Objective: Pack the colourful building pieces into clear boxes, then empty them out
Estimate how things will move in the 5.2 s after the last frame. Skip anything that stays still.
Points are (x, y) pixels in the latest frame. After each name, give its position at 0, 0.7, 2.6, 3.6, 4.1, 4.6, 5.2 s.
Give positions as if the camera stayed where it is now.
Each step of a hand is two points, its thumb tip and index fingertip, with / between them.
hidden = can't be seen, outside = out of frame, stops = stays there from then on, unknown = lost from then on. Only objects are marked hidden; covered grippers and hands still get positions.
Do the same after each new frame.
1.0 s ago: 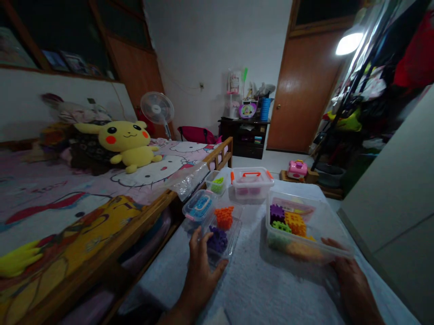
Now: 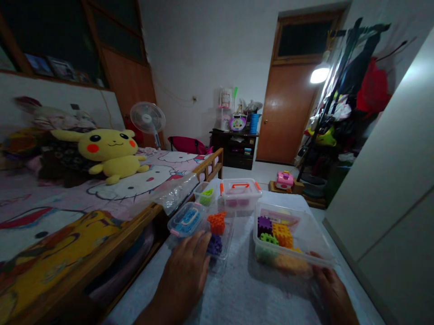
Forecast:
large clear box with pink label: (288, 239) (289, 241) (292, 245) (293, 246) (282, 241) (286, 236) (294, 235)
yellow, green and purple building pieces: (276, 238) (276, 236) (282, 245) (292, 243) (257, 250) (258, 253) (259, 258)
left hand: (206, 254)/(214, 234) (240, 185)/(238, 182) (262, 246)/(262, 235) (263, 259)/(244, 237) unknown
right hand: (314, 263)/(309, 255) (316, 265)/(308, 258) (330, 271)/(319, 252) (305, 278)/(338, 251) (278, 289)/(321, 257) (280, 285)/(325, 256) (286, 283)/(336, 258)

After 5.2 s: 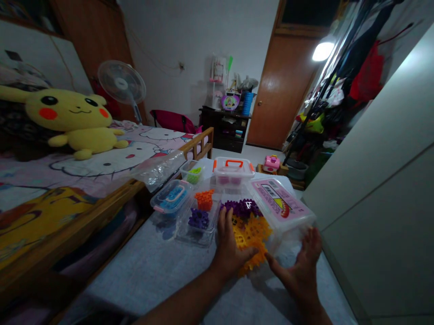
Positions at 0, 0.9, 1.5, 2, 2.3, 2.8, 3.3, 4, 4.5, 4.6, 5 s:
large clear box with pink label: (279, 210) (287, 215) (291, 220) (291, 219) (295, 214) (268, 215) (274, 208) (297, 220) (285, 209) (289, 200) (290, 192)
yellow, green and purple building pieces: (247, 231) (251, 239) (260, 254) stops
left hand: (255, 247)/(232, 210) (252, 245)/(240, 215) (249, 223)/(256, 211) (268, 218)/(264, 220) (268, 209)/(265, 220) (249, 220)/(248, 225) (254, 225)/(251, 226) (260, 237)/(259, 235) (254, 233)/(269, 230) (260, 215)/(272, 213) (269, 206)/(276, 209)
right hand: (267, 251)/(315, 229) (297, 236)/(325, 226) (326, 238)/(312, 225) (336, 244)/(317, 221) (318, 252)/(297, 219) (301, 251)/(293, 220) (311, 245)/(302, 220) (361, 239)/(355, 210) (319, 234)/(321, 218) (315, 223)/(317, 215) (320, 208)/(327, 196)

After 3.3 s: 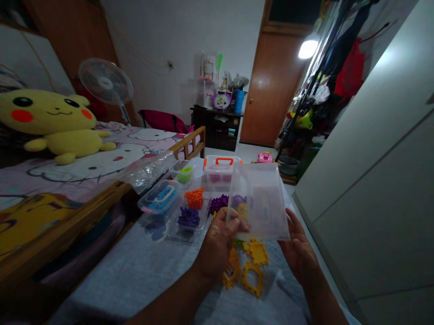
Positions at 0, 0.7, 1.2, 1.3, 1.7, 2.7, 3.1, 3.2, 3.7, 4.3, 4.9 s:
large clear box with pink label: (258, 201) (276, 211) (269, 202) (273, 193) (276, 186) hidden hidden hidden (271, 167) stops
left hand: (239, 219)/(237, 220) (244, 230)/(243, 229) (241, 227)/(254, 223) (247, 209)/(258, 207) (256, 201)/(263, 203) (196, 230)/(203, 221) (194, 228)/(201, 220) (193, 228)/(201, 221) (194, 228)/(202, 218) (193, 230)/(201, 222) (191, 228)/(202, 224)
right hand: (295, 235)/(288, 212) (337, 225)/(334, 199) (302, 224)/(304, 209) (299, 214)/(301, 207) (303, 200)/(311, 188) unknown

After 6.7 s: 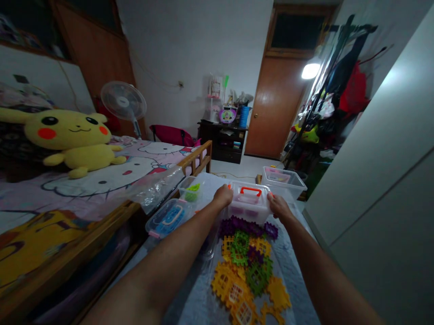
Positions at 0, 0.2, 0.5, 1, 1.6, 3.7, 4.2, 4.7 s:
clear box with orange latches: (248, 206) (249, 205) (253, 207) (253, 210) (250, 208) (266, 220) (262, 203) (256, 200)
red building pieces: (245, 210) (246, 210) (250, 212) (250, 214) (248, 213) (254, 236) (255, 248) (255, 248)
left hand: (234, 191)/(230, 189) (234, 190)/(230, 190) (233, 189)/(232, 193) (234, 192)/(231, 190) (237, 189)/(235, 189) (238, 205)/(235, 201) (233, 196)/(231, 192) (231, 192)/(229, 184)
right hand: (266, 194)/(265, 203) (268, 195)/(266, 204) (272, 197)/(272, 207) (274, 203)/(272, 210) (259, 193)/(257, 195) unknown

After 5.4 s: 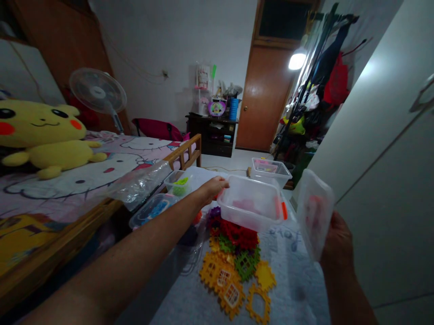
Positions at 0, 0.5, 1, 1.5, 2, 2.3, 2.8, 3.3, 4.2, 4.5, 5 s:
clear box with orange latches: (251, 204) (247, 214) (248, 213) (250, 212) (249, 211) (249, 211) (248, 211) (244, 193) (238, 173) stops
clear lid with orange handle: hidden (249, 197) (249, 199) (251, 197) (251, 197) (250, 196) (248, 197) (246, 181) (238, 164) stops
clear clamshell container: (190, 240) (190, 240) (190, 240) (190, 240) (190, 240) (190, 240) (190, 240) (190, 240) (186, 214) stops
orange building pieces: (197, 218) (197, 218) (197, 218) (197, 218) (197, 218) (197, 218) (197, 218) (197, 218) (192, 209) stops
left hand: (230, 188)/(228, 185) (224, 171)/(229, 186) (231, 188)/(228, 188) (230, 186)/(229, 189) (226, 186)/(228, 183) (227, 186)/(229, 182) (226, 182)/(225, 176) (218, 174)/(220, 172) (192, 239)/(202, 232) (193, 239)/(201, 234) (194, 238)/(199, 233)

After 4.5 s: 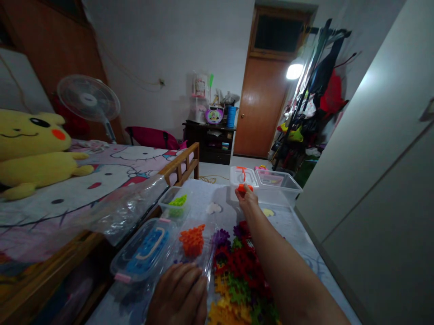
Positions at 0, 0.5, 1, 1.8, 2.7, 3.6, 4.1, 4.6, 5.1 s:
clear clamshell container: (188, 264) (186, 263) (178, 270) (178, 301) (211, 283) (244, 274) (238, 270) (235, 256) (232, 241)
orange building pieces: (193, 240) (191, 240) (183, 247) (190, 258) (228, 254) (242, 275) (234, 277) (232, 287) (230, 280)
dark violet building pieces: hidden hidden hidden (187, 286) (203, 270) (221, 286) (213, 290) (215, 298) (216, 314)
left hand: (197, 291)/(208, 282) (198, 286)/(204, 278) (192, 292)/(201, 286) (185, 290)/(193, 281) (188, 264)/(183, 240) (221, 299)/(203, 265) (213, 289)/(193, 270) (221, 277)/(195, 239) (216, 249)/(194, 220)
right hand: (245, 184)/(247, 188) (246, 183)/(246, 184) (239, 190)/(240, 191) (213, 232)/(222, 231) (267, 232)/(268, 235) (294, 252)/(295, 248) (290, 254)/(290, 248) (289, 257)/(290, 248) (295, 253)/(296, 243)

